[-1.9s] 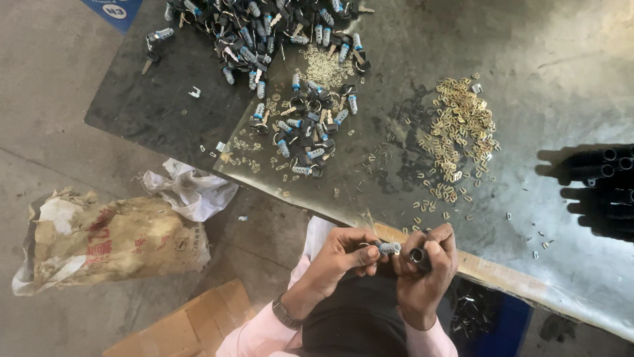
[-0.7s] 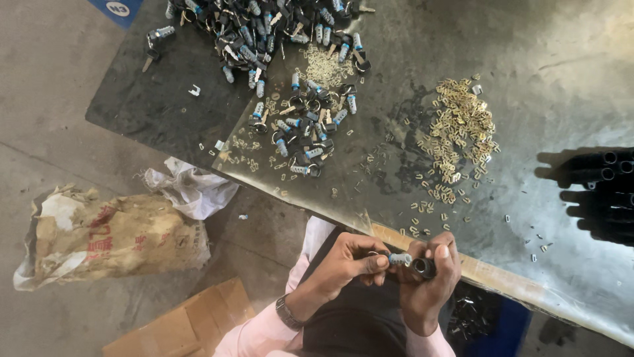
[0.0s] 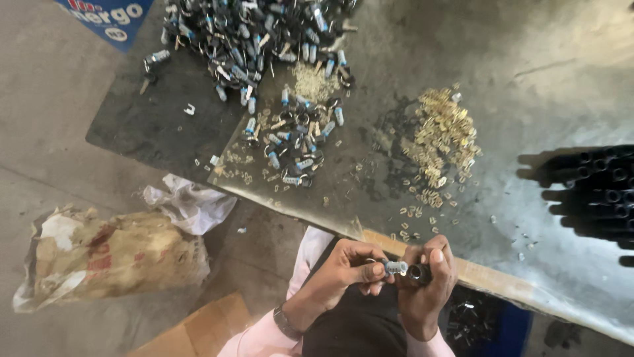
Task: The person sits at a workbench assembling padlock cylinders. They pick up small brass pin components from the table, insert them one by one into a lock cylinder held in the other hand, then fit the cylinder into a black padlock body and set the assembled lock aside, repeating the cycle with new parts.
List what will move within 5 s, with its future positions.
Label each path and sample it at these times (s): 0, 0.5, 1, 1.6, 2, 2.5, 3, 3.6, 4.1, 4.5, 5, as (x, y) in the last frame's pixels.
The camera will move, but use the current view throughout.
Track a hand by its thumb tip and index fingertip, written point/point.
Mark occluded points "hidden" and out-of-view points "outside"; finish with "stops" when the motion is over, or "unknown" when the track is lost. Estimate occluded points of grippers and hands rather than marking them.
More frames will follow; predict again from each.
silver lock cylinder with keys: (394, 268) (428, 233) (473, 260) (410, 227) (361, 209) (368, 206) (394, 204) (429, 245) (454, 269) (445, 265) (453, 284)
black tubular lock body: (418, 273) (444, 251) (490, 267) (439, 234) (403, 227) (390, 224) (423, 228) (465, 262) (477, 279) (484, 277) (498, 301)
left hand: (382, 268)/(387, 276) (414, 233)/(416, 244) (461, 262)/(460, 273) (398, 230)/(402, 242) (345, 210)/(353, 225) (350, 205)/(357, 221) (376, 206)/(384, 221) (416, 246)/(419, 260) (440, 270)/(442, 280) (436, 267)/(438, 273) (439, 286)/(443, 286)
right hand: (442, 250)/(427, 262) (470, 224)/(452, 237) (518, 239)/(498, 251) (457, 204)/(446, 217) (422, 199)/(412, 213) (410, 198)/(397, 210) (440, 200)/(430, 213) (491, 234)/(475, 247) (505, 253)/(486, 265) (511, 251)/(493, 263) (530, 276)/(508, 287)

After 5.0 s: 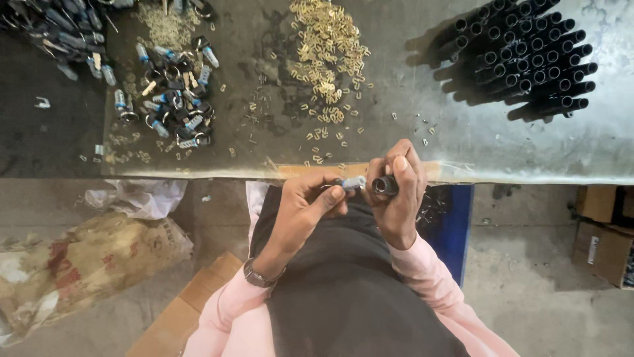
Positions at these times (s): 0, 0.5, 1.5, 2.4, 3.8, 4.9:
silver lock cylinder with keys: hidden hidden hidden (364, 163) (388, 168) (380, 165)
left hand: (340, 189)/(347, 189) (348, 212)/(354, 204) (192, 96)/(186, 88) (352, 173)/(345, 154) (337, 183)/(325, 141) (326, 182)/(312, 152)
right hand: (403, 155)/(393, 170) (370, 171)/(370, 186) (397, 203)/(395, 188) (367, 165)/(357, 141) (390, 172)/(376, 169) (379, 174)/(378, 164)

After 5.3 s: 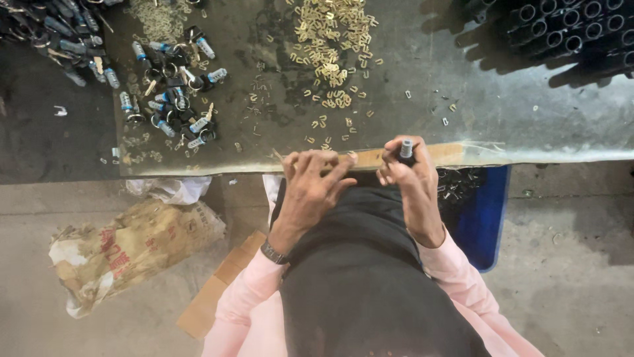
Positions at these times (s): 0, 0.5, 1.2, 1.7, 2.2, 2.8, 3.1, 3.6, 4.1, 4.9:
silver lock cylinder with keys: (406, 151) (397, 155) (388, 154) (377, 160) (376, 159) (381, 178) (361, 171) (325, 155) (335, 147) (355, 173)
black tubular lock body: hidden hidden hidden hidden hidden hidden hidden (507, 24) (395, 137) (377, 171)
left hand: (352, 182)/(351, 158) (342, 178)/(343, 169) (359, 168)/(358, 154) (363, 166)/(364, 157) (365, 161)/(364, 154) (378, 179)/(382, 162) (360, 180)/(361, 172) (328, 162)/(334, 149) (322, 154)/(340, 135) (342, 182)/(337, 178)
right hand: (395, 166)/(393, 150) (408, 155)/(376, 143) (398, 161)/(381, 162) (388, 166)/(378, 165) (390, 162)/(378, 166) (385, 182)/(387, 175) (474, 43)/(502, 20) (478, 42)/(498, 22) (416, 128)/(397, 124) (389, 152)/(383, 165)

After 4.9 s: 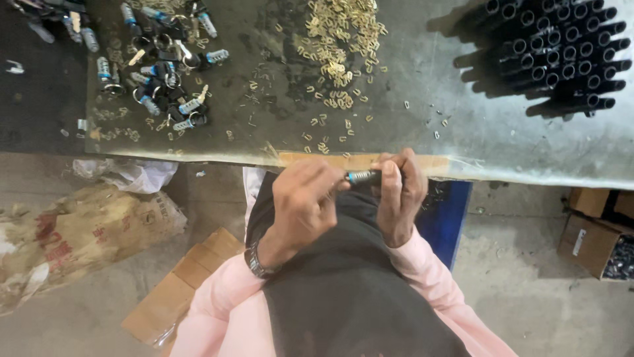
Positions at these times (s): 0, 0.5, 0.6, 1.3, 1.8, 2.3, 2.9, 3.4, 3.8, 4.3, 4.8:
silver lock cylinder with keys: (358, 178) (385, 201) hidden hidden hidden hidden hidden hidden hidden hidden hidden
black tubular lock body: (377, 178) (409, 206) hidden hidden hidden hidden hidden hidden hidden hidden hidden
silver lock cylinder with keys: (188, 106) (188, 106) (188, 106) (337, 161) (388, 177) (361, 173) (355, 180) (357, 179) (354, 200) (335, 176) (337, 156)
left hand: (343, 185)/(340, 181) (341, 202)/(338, 173) (281, 153)/(278, 131) (332, 172)/(321, 145) (287, 175)/(284, 169) (343, 174)/(343, 162) (344, 178)/(344, 163) (350, 181)/(351, 173) (360, 203)/(362, 190) (340, 179)/(343, 176) (337, 159)/(351, 148)
right hand: (393, 161)/(384, 172) (422, 188)/(411, 197) (438, 195)/(433, 206) (330, 170)/(335, 149) (395, 180)/(376, 181) (360, 186)/(356, 169) (361, 193)/(358, 186) (355, 197)/(365, 188) (381, 208)/(386, 187) (475, 26)/(499, 1) (426, 139)/(433, 121)

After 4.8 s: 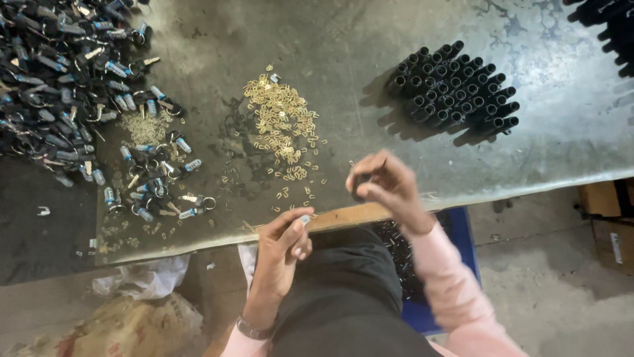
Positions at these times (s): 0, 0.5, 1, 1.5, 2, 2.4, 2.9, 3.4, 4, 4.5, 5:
silver lock cylinder with keys: (304, 219) (310, 238) (322, 238) hidden hidden hidden hidden hidden hidden hidden hidden
black tubular lock body: (363, 184) (345, 225) (343, 233) hidden hidden hidden hidden hidden hidden hidden hidden
silver lock cylinder with keys: (188, 213) (188, 213) (188, 213) (188, 213) (188, 213) (188, 213) (285, 234) (328, 234) (358, 225) (346, 221) (345, 231)
left hand: (296, 222)/(308, 210) (303, 242)/(312, 241) (315, 244)/(318, 244) (321, 264)/(323, 257) (330, 256)/(327, 251) (191, 222)/(181, 210) (245, 231)/(241, 226) (161, 271)/(161, 250) (294, 248)/(283, 226) (274, 238)/(257, 228) (290, 255)/(287, 248)
right hand: (359, 188)/(362, 173) (346, 239)/(341, 216) (354, 215)/(345, 221) (336, 231)/(341, 245) (343, 233)/(348, 249) (410, 230)/(409, 231) (283, 245)/(282, 229) (327, 235)/(312, 242) (356, 224)/(347, 230) (343, 225)/(333, 220) (340, 239)/(344, 227)

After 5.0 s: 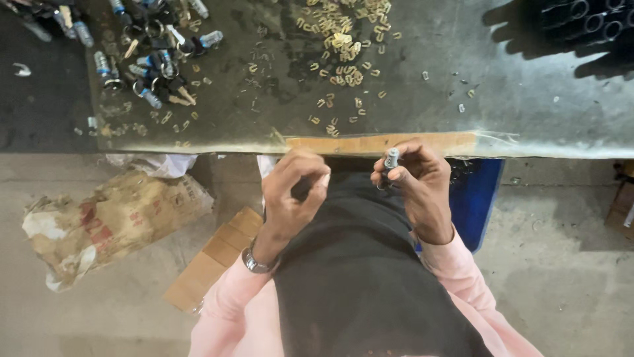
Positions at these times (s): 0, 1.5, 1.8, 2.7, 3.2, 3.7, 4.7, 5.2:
silver lock cylinder with keys: (391, 159) (373, 175) (358, 177) (365, 175) (383, 169) hidden hidden hidden
black tubular lock body: hidden hidden hidden (497, 153) (412, 168) hidden hidden hidden
left hand: (326, 177)/(325, 169) (374, 179)/(376, 164) (369, 184)/(369, 170) (361, 171)/(379, 173) (367, 174)/(372, 177) (365, 197)/(367, 193) (188, 84)/(176, 62) (298, 115)/(284, 100)
right hand: (387, 168)/(395, 155) (381, 190)/(385, 179) (592, 78)/(591, 68) (523, 160)/(496, 144) (434, 156)/(432, 154) (400, 160)/(400, 172) (464, 172)/(472, 157) (350, 172)/(374, 115)

